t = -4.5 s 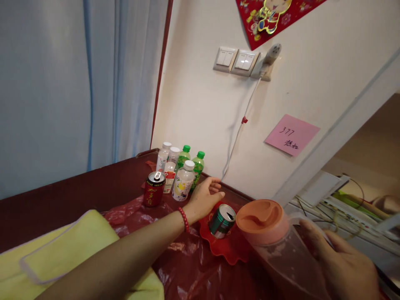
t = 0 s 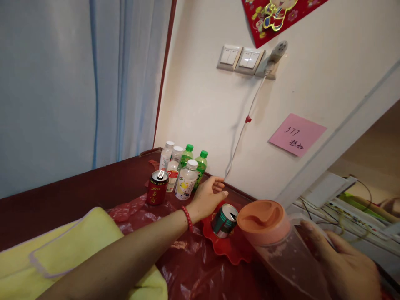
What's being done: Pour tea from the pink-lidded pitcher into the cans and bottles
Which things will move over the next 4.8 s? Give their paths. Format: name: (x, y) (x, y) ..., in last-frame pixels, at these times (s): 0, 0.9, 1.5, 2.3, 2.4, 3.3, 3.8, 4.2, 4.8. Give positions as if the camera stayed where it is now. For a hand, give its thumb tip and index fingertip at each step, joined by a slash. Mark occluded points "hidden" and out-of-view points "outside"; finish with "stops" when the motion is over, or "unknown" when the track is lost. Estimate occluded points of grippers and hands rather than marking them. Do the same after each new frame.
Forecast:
pink-lidded pitcher: hidden (278, 243) (286, 240) (288, 238) (287, 238) (283, 238) (285, 238) (283, 239) (280, 241)
left hand: (226, 193)/(224, 181) (226, 194)/(224, 183) (229, 192)/(223, 181) (235, 193)/(226, 181) (234, 193)/(226, 181) (235, 195)/(229, 185) (235, 196)/(230, 187) (234, 195)/(229, 186) (230, 194)/(228, 186)

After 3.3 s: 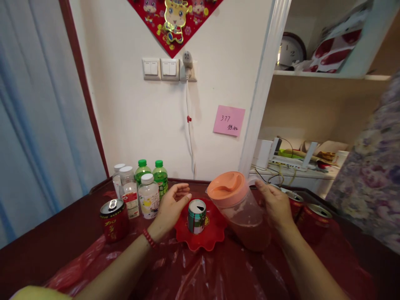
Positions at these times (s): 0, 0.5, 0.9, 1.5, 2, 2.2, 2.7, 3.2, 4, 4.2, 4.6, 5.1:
right hand: (256, 181)/(262, 199) (257, 181)/(262, 199) (255, 181)/(261, 199) (253, 184)/(260, 199) (252, 184)/(259, 201) (256, 183)/(262, 199) (256, 183)/(264, 200) (251, 185)/(255, 196) (246, 190)/(252, 198) (247, 190)/(254, 201) (242, 190)/(251, 201) (242, 190)/(253, 202)

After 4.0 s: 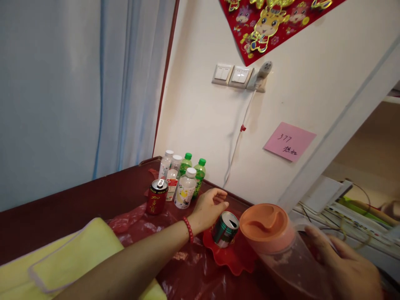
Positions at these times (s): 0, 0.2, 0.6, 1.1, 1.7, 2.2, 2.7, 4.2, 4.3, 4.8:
right hand: (307, 229)/(306, 240) (307, 229)/(308, 246) (302, 226)/(306, 243) (301, 227)/(307, 245) (301, 228)/(308, 246) (303, 228)/(310, 249) (301, 228)/(308, 248) (303, 229)/(311, 251) stops

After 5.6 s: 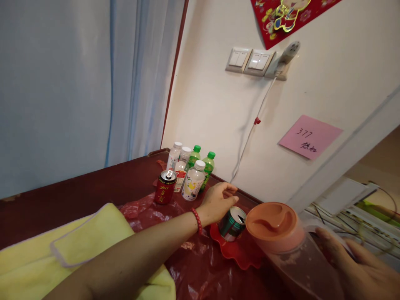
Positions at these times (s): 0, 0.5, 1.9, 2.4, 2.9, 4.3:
pink-lidded pitcher: (291, 251) (291, 251) (290, 251) hidden hidden (301, 226)

